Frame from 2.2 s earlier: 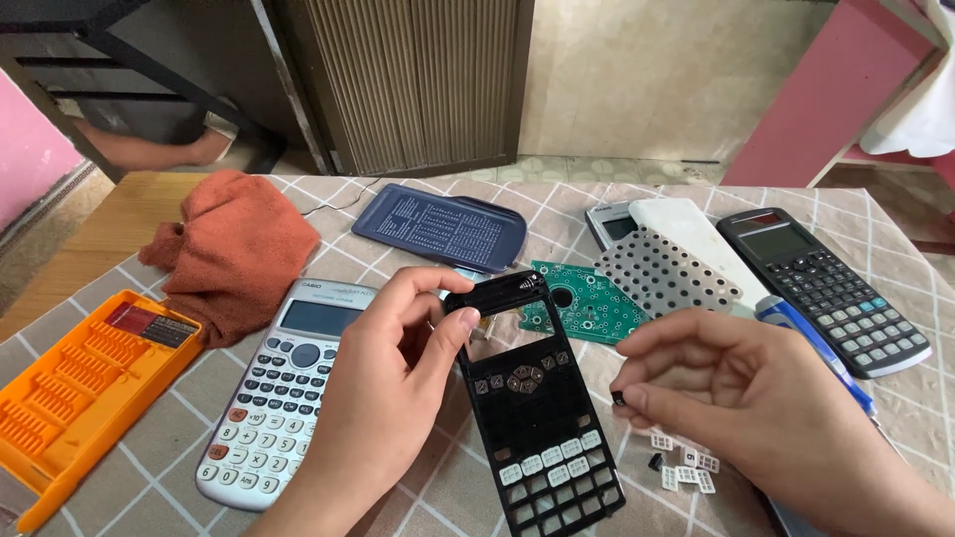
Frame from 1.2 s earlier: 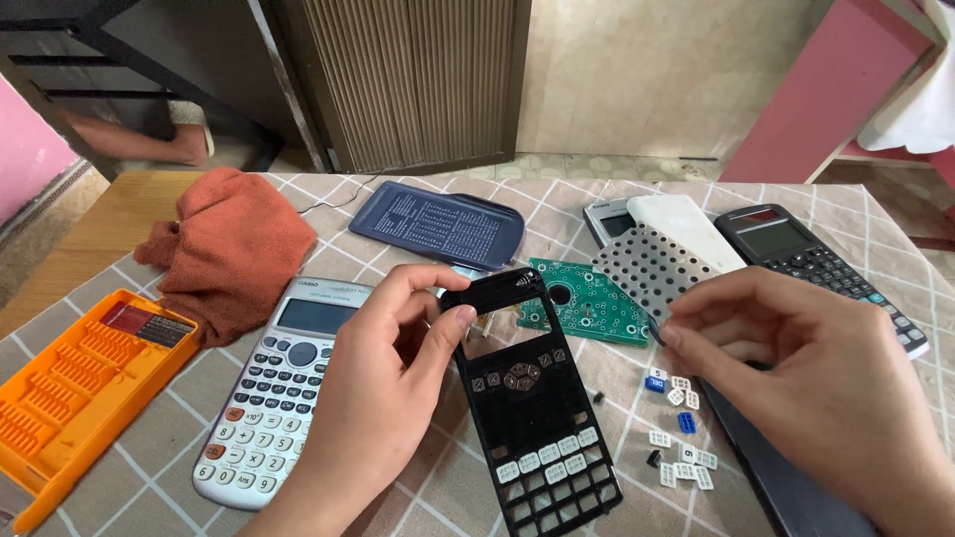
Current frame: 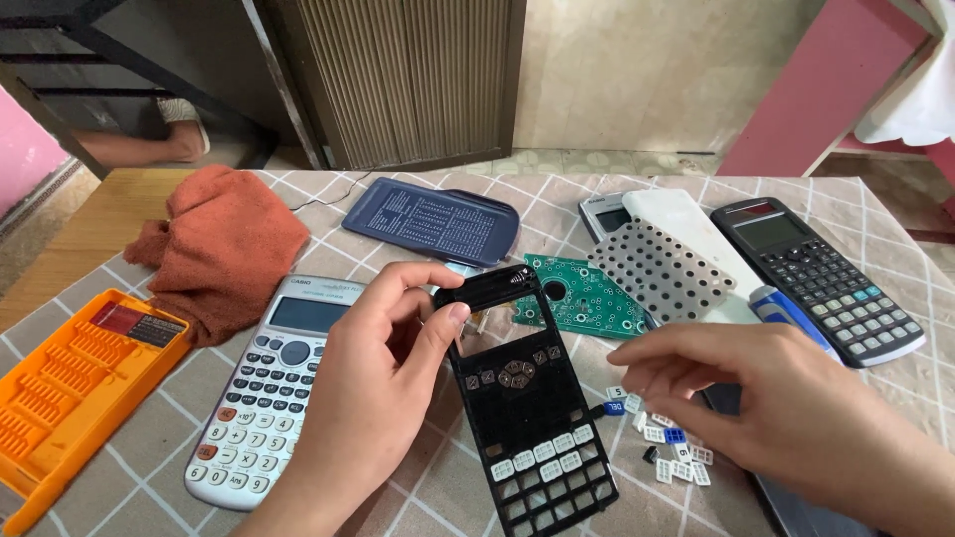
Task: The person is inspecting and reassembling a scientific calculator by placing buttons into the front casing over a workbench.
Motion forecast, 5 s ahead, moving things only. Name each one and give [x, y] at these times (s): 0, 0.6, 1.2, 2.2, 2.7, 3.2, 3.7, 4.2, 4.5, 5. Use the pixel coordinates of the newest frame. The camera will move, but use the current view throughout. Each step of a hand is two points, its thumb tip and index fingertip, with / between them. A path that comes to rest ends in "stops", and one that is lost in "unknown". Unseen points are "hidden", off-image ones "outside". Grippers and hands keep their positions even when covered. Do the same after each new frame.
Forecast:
white Ans button: hidden hidden [650, 423] hidden hidden [528, 477] stops
white calculator button: hidden hidden hidden hidden hidden hidden [617, 384] [599, 414] [601, 407] [592, 375]
right hand: [651, 397]/[615, 367] [632, 429]/[594, 377] [662, 399]/[600, 342] [531, 488]/[522, 461] [537, 491]/[523, 491] [627, 380]/[624, 362] [624, 394]/[598, 372] [605, 421]/[579, 392] [610, 415]/[579, 391] [637, 384]/[606, 366]

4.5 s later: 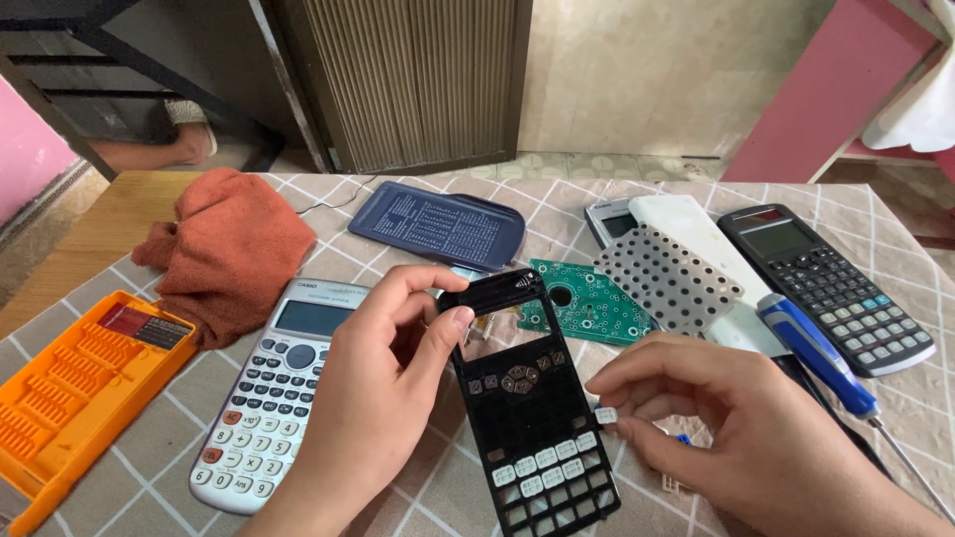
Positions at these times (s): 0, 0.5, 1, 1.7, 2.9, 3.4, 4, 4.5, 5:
white calculator button: [606, 415] [597, 382] hidden hidden hidden hidden hidden hidden hidden
right hand: [615, 423]/[584, 398] [642, 392]/[611, 373] [609, 401]/[592, 390] [631, 376]/[617, 366] [637, 405]/[601, 361] [625, 410]/[597, 369] [610, 437]/[580, 363] [590, 481]/[557, 471] [577, 485]/[549, 473]

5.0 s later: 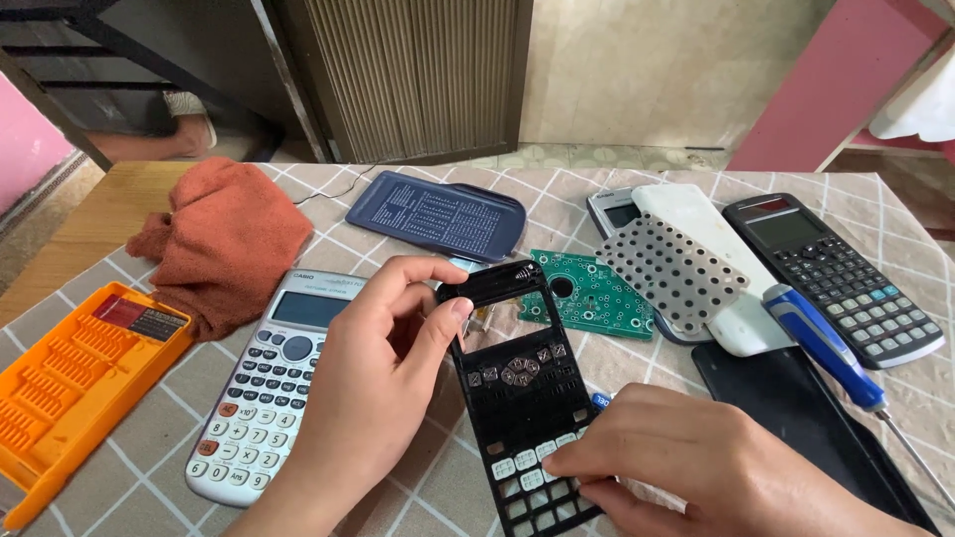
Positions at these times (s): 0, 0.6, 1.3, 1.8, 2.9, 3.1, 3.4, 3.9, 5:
white calculator button: hidden hidden hidden [621, 398] hidden hidden hidden [560, 492] hidden
right hand: [578, 478]/[550, 467] [608, 455]/[572, 437] [589, 451]/[573, 460] [642, 397]/[638, 375] [553, 489]/[536, 478] [557, 482]/[537, 467] [562, 478]/[538, 465] [633, 398]/[610, 378] [551, 500]/[515, 492]

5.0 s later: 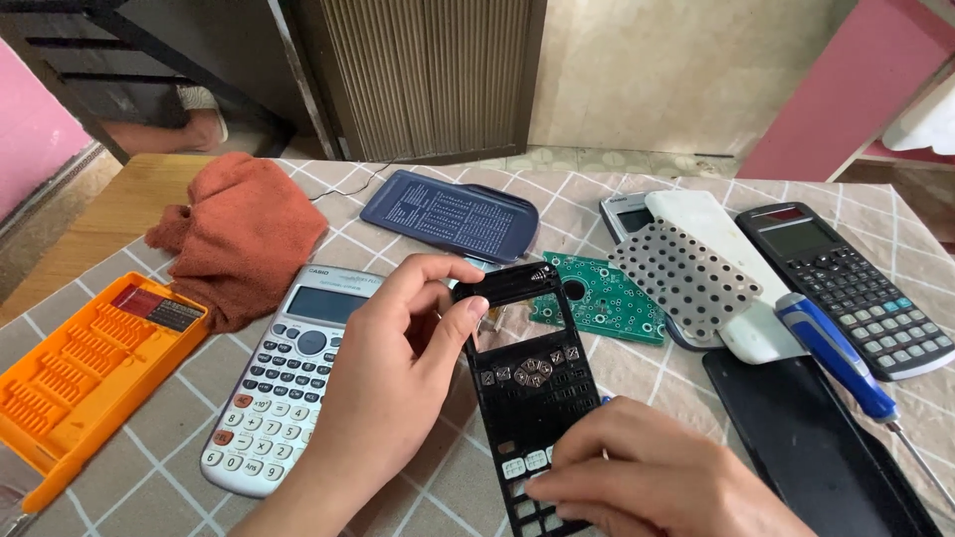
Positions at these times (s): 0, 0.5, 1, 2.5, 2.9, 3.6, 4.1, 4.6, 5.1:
white calculator button: hidden hidden hidden hidden hidden [623, 445] [607, 465] [595, 478] [581, 492]
right hand: [562, 499]/[526, 490] [554, 499]/[528, 493] [548, 484]/[555, 504] [655, 458]/[627, 419] [644, 442]/[625, 391] [630, 453]/[607, 403] [608, 482]/[594, 425] [576, 527]/[552, 502] [570, 515]/[552, 506]

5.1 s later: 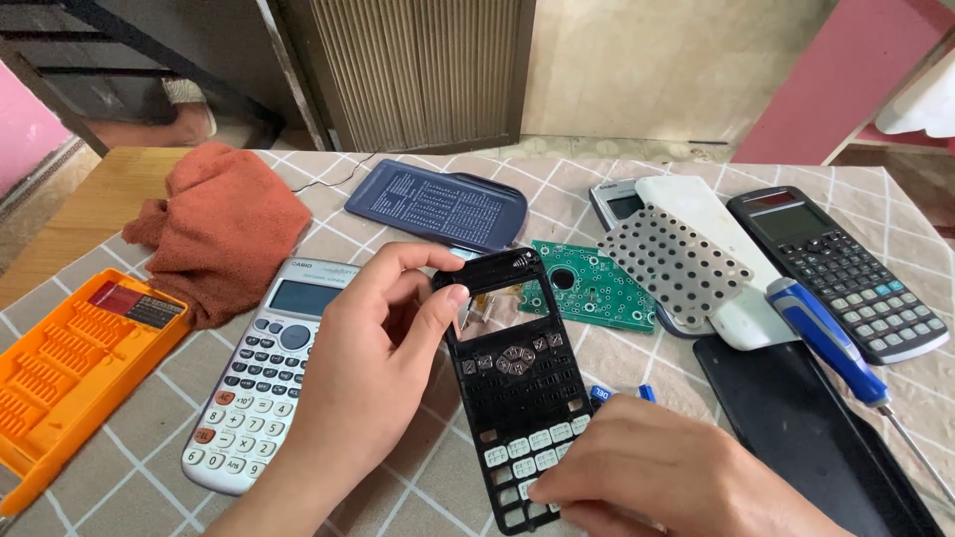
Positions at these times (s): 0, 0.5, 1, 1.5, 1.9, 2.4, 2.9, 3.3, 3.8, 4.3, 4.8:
white calculator button: [570, 482] [556, 497] [548, 494] [553, 494] [549, 493] [553, 492] [557, 492] [558, 494] [557, 496] hidden hidden
right hand: [556, 506]/[538, 497] [630, 409]/[610, 398] [626, 432]/[594, 394] [600, 468]/[573, 475] [573, 520]/[567, 508] [583, 498]/[563, 491] [585, 488]/[542, 470] [583, 493]/[543, 475] [563, 488]/[536, 475] [552, 505]/[536, 485] [560, 497]/[532, 475]

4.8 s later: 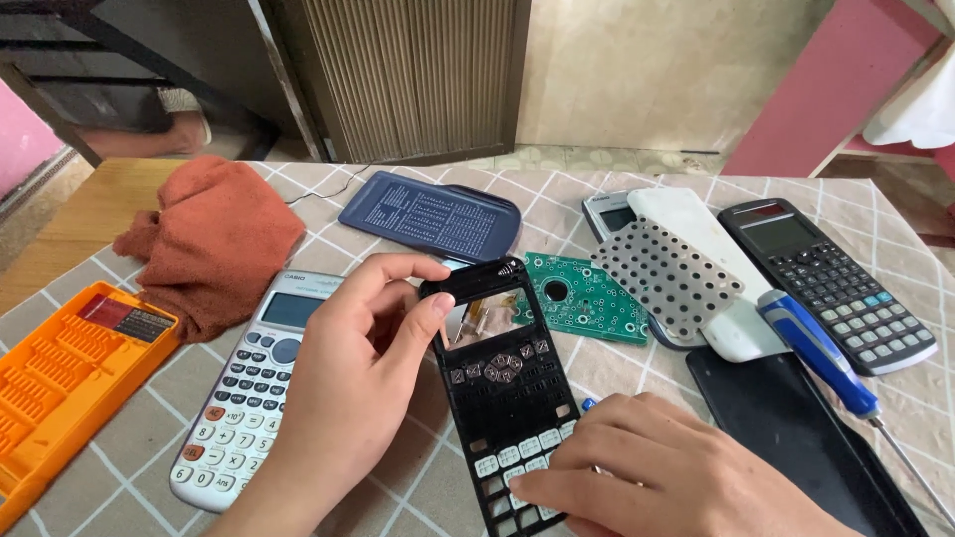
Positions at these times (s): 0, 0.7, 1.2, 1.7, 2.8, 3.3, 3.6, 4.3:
right hand: [552, 512]/[525, 490] [552, 509]/[527, 489] [555, 507]/[522, 486] [557, 508]/[519, 482] [571, 464]/[540, 462] [579, 499]/[533, 476] [557, 490]/[537, 470] [634, 477]/[602, 435]

